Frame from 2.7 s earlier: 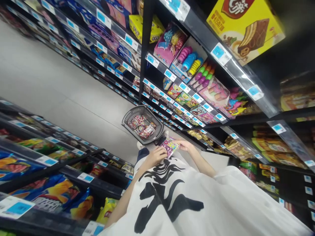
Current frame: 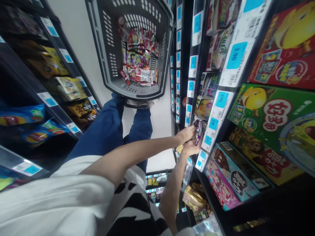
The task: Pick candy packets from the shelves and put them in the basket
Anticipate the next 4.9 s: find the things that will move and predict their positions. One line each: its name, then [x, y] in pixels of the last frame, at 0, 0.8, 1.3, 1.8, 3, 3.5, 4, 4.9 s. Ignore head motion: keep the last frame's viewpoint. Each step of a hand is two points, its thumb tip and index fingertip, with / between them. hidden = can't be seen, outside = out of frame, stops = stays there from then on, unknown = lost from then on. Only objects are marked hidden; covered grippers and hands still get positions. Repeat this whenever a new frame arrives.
red and white candy packet: hidden hidden hidden hidden [124, 75] [127, 79] outside hidden
left hand: [191, 134]/[193, 133] [190, 133]/[190, 135] [190, 132]/[191, 132] [189, 131]/[191, 130] [124, 82]/[124, 75] [125, 86]/[127, 85] outside unknown
right hand: [180, 134]/[182, 133] [197, 139]/[196, 136] [197, 130]/[198, 127] [198, 128]/[199, 126] [130, 128]/[135, 123] [133, 128]/[138, 122] [26, 157]/[27, 130] unknown

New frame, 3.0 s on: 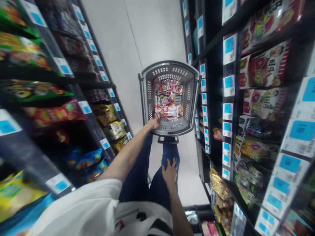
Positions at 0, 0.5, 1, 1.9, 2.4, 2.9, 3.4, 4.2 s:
red and white candy packet: [157, 118] [163, 124] outside hidden hidden hidden hidden hidden
left hand: [158, 123]/[157, 117] [162, 130]/[163, 128] outside/[114, 235] unknown
right hand: [164, 167]/[167, 159] [167, 167]/[171, 159] outside/[132, 216] unknown

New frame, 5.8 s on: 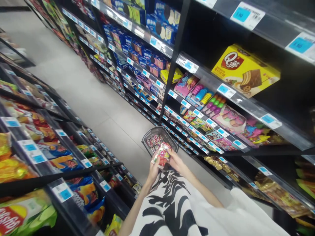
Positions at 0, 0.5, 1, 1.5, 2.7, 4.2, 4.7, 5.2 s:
red and white candy packet: [162, 155] [173, 153] [185, 151] [182, 145] [173, 116] stops
right hand: [167, 150]/[167, 149] [180, 151]/[180, 152] [183, 152]/[180, 150] [183, 148]/[181, 146] [175, 117]/[173, 117] unknown

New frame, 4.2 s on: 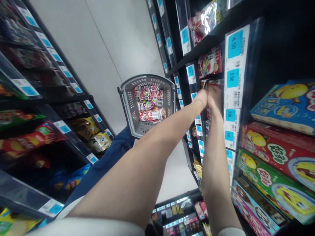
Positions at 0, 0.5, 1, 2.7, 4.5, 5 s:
red and white candy packet: [213, 85] [213, 88] [213, 94] hidden hidden hidden
red and white candy packet: hidden hidden hidden [172, 182] hidden outside

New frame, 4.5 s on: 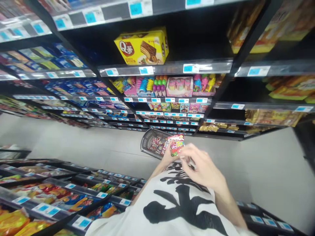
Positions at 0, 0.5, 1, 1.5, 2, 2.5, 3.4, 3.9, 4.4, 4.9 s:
red and white candy packet: hidden [185, 144] [181, 144] [185, 146] [178, 151] [188, 151] [174, 147] [135, 140] [133, 143] [148, 143]
right hand: [183, 161]/[179, 163] [192, 153]/[191, 156] [188, 154]/[187, 156] [188, 154]/[190, 160] [184, 158]/[185, 163] [191, 155]/[191, 155] [178, 151]/[179, 150] [138, 143]/[141, 142] [134, 147]/[142, 140] [147, 143]/[151, 146]

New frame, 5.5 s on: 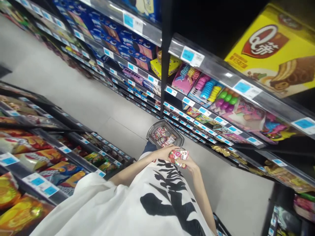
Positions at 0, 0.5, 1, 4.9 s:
red and white candy packet: [179, 157] [170, 136] hidden hidden
left hand: [173, 164]/[181, 148] [166, 141]/[171, 129] [172, 120]/[171, 118] unknown
right hand: [177, 161]/[177, 151] [165, 137]/[168, 134] unknown

